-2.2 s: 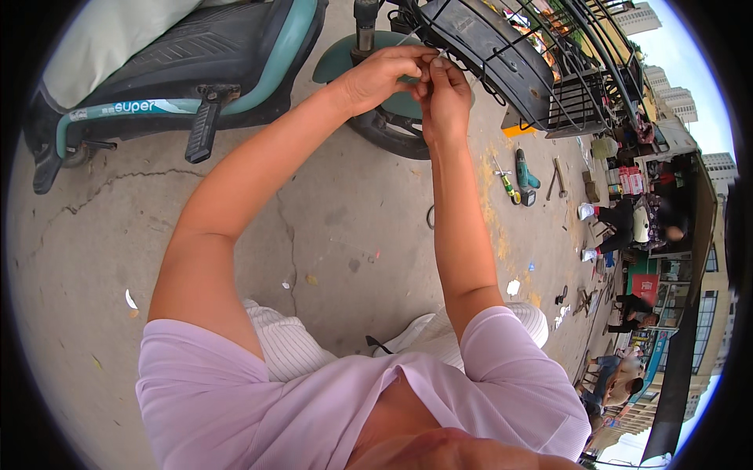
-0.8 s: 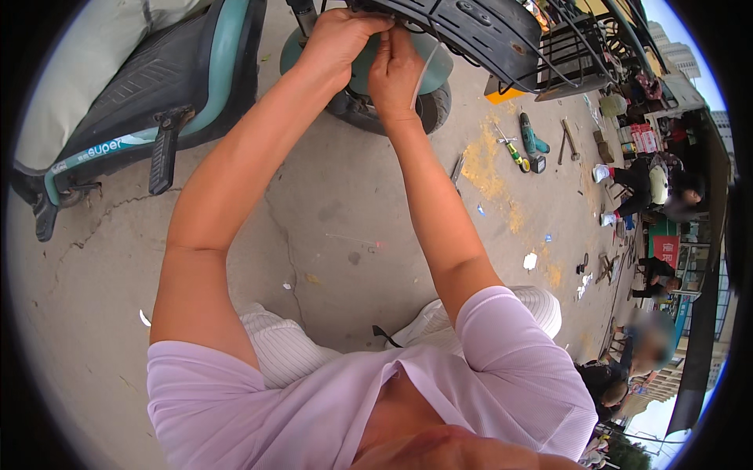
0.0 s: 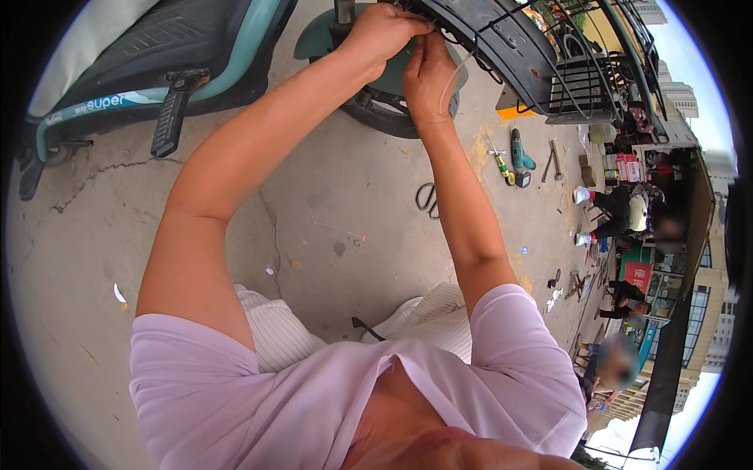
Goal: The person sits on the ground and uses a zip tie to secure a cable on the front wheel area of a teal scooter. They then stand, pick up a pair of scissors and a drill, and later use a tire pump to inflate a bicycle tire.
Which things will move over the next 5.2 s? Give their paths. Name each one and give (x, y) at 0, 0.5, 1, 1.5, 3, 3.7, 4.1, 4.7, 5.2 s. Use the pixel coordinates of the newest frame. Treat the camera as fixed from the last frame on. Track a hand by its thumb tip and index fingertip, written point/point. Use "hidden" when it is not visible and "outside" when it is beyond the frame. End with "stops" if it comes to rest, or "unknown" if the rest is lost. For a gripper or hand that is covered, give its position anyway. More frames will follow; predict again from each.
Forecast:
large black-handled scissors: (429, 196) (429, 196) (429, 196) (430, 188) (494, 134) (506, 130) (492, 143) (478, 110) (480, 110)
white zip tie: (451, 82) (451, 82) (451, 82) hidden hidden hidden (370, 128) (319, 159) (319, 159)
left hand: (427, 16)/(433, 27) (343, 9)/(358, 9) outside (306, 39)/(318, 51) (438, 60)/(438, 73) (437, 61)/(438, 72) (390, 130)/(378, 127) (405, 33)/(407, 43) (405, 32)/(406, 42)
right hand: (420, 38)/(419, 33) (427, 100)/(422, 84) (474, 64)/(454, 67) (419, 196)/(425, 198) (480, 140)/(488, 130) (498, 129)/(503, 120) (487, 154)/(494, 145) (458, 103)/(468, 101) (466, 99)/(483, 97)

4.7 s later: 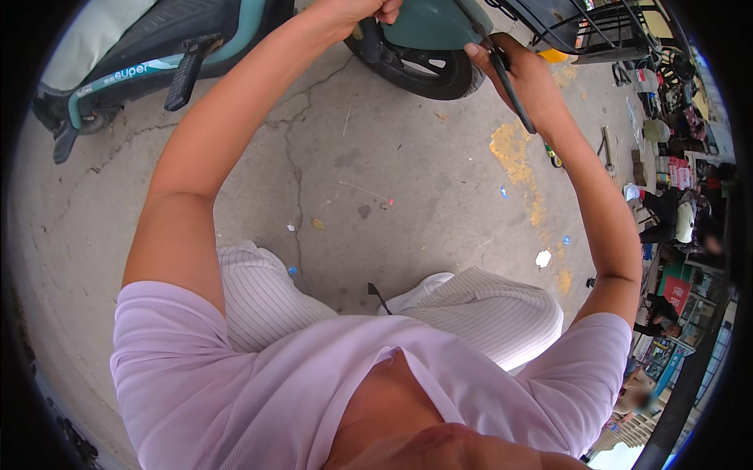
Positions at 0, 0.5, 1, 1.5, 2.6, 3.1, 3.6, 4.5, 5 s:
large black-handled scissors: (495, 59) (497, 59) (477, 55) (458, 30) (465, 31) (470, 140) (476, 197) (456, 204) (481, 185)
white zip tie: hidden hidden (370, 85) (342, 136) (342, 136) (342, 136) (342, 136) hidden hidden
white zip tie: hidden hidden hidden hidden hidden (361, 48) (365, 123) (369, 205) (396, 219)
left hand: outside outside outside outside outside (387, 6)/(387, 9) outside (360, 201)/(361, 199) (391, 225)/(388, 221)
right hand: (469, 49)/(487, 53) (479, 46)/(502, 47) (456, 55)/(473, 52) (436, 23)/(464, 24) (447, 17)/(472, 18) (463, 148)/(482, 142) (470, 204)/(482, 203) (450, 207)/(451, 205) (472, 190)/(480, 184)

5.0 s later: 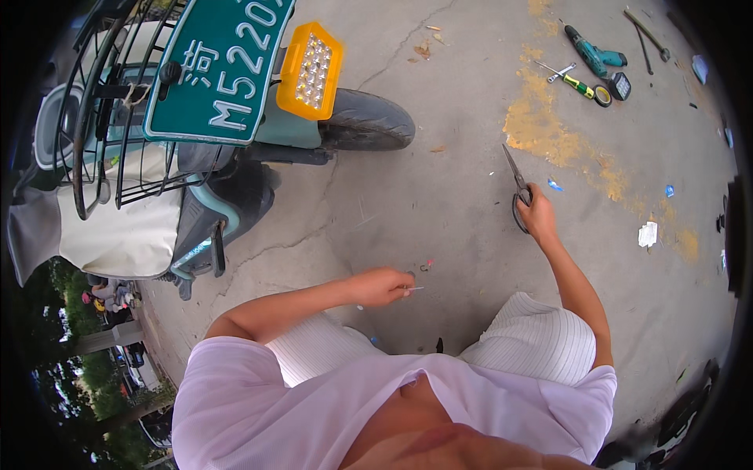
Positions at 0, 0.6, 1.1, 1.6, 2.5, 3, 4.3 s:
large black-handled scissors: (521, 192) (550, 139) (604, 295) (580, 350) (582, 351) (567, 302) hidden
white zip tie: (413, 288) (376, 284) (360, 289) (507, 190) (562, 181) hidden hidden
left hand: (406, 297)/(406, 292) (374, 286)/(365, 283) (360, 278)/(363, 287) (525, 208)/(523, 213) (573, 198)/(574, 215) (528, 312)/(532, 337) unknown
right hand: (516, 201)/(526, 187) (549, 148)/(556, 135) (600, 298)/(609, 289) (578, 349)/(576, 356) (582, 356)/(580, 357) (559, 302)/(562, 304) unknown

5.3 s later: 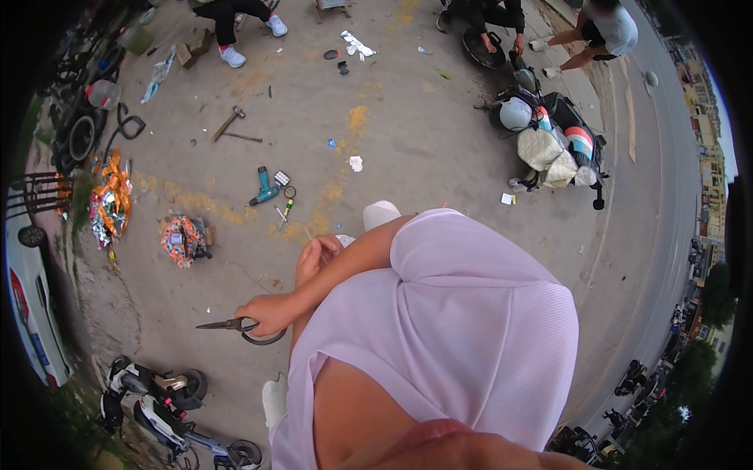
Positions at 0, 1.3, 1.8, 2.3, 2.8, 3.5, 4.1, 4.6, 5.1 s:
large black-handled scissors: (241, 325) (182, 169) (177, 161) (193, 159) (282, 208) (308, 229) (314, 225) (311, 220) (299, 229)
green and yellow screwdriver: (287, 208) (287, 208) (287, 208) (287, 208) (287, 208) (287, 208) (292, 196) (295, 203) (302, 220)
black tape roll: (289, 193) (289, 193) (289, 193) (289, 193) (289, 193) (289, 193) (289, 193) (291, 204) (283, 219)
white zip tie: (308, 234) (277, 91) (278, 84) (279, 128) hidden hidden hidden hidden hidden
left hand: (312, 237)/(334, 249) (281, 91)/(291, 107) (280, 86)/(288, 102) (280, 129)/(289, 139) (270, 207)/(284, 200) (301, 229)/(304, 224) (305, 225)/(311, 219) (302, 218)/(306, 216) (295, 223)/(301, 222)
right hand: (256, 334)/(241, 324) (189, 178)/(183, 171) (184, 169)/(176, 160) (201, 166)/(195, 162) (284, 204)/(274, 197) (299, 203)/(297, 203) (301, 210)/(298, 210) (304, 205)/(304, 201) (297, 221)/(299, 218)

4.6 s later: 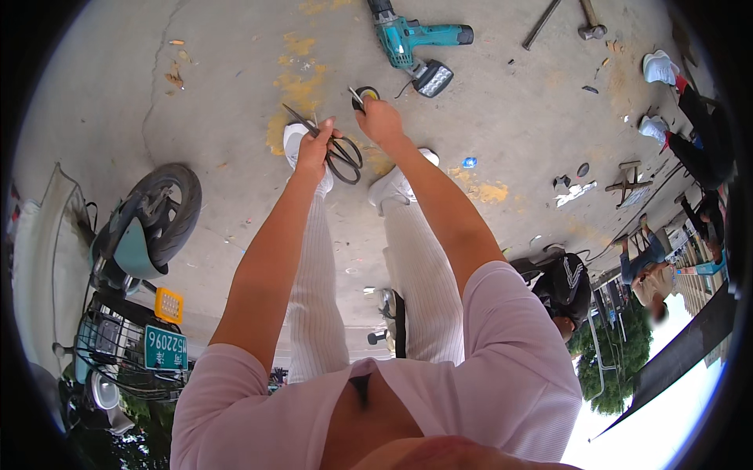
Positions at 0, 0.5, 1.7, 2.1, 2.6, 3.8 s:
large black-handled scissors: (328, 142) (306, 128) (291, 371) (357, 457) (554, 441) (616, 360)
teal cordless drill: (411, 36) (411, 36) (457, 278) (428, 345) (377, 360) (451, 361)
green and yellow screwdriver: (366, 107) (333, 183) (280, 448) outside outside (620, 380)
black tape roll: (366, 98) (330, 117) (339, 440) outside (581, 432) (623, 357)
small silver wrench: (355, 96) (321, 137) hidden hidden hidden hidden
left hand: (331, 122)/(336, 123) (320, 115)/(322, 126) (271, 363)/(268, 372) outside (612, 425)/(590, 443) (632, 355)/(627, 360)
right hand: (360, 113)/(368, 109) (326, 148)/(333, 137) (445, 293)/(449, 289) (410, 355)/(413, 348) (364, 364)/(359, 358) (451, 365)/(441, 363)

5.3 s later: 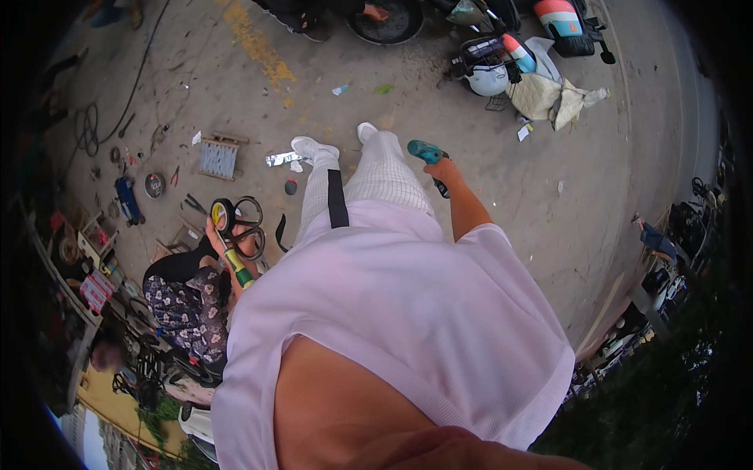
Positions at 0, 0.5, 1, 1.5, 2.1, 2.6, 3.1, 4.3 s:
large black-handled scissors: (239, 228) (251, 230) (257, 232) (261, 233) (262, 238) (265, 236) stops
teal cordless drill: (428, 155) (420, 156) (421, 159) (419, 154) (414, 152) (412, 148) (414, 147) (415, 143)
green and yellow screwdriver: (240, 269) (249, 269) (257, 272) (261, 271) (261, 274) (264, 273) (267, 272) (271, 272)
black tape roll: (222, 215) (237, 216) (242, 218) (246, 218) (246, 224) (249, 224) stops
left hand: (207, 217)/(221, 226) (221, 215)/(232, 222) (225, 219)/(237, 229) (230, 221)/(242, 231) (230, 226)/(242, 235) (233, 225)/(245, 235) stops
right hand: (428, 169)/(437, 171) (421, 173)/(427, 172) (422, 175)/(428, 174) (419, 170)/(426, 169) (416, 169)/(422, 166) (414, 165)/(421, 162) (417, 163)/(424, 160) (418, 159)/(426, 155)

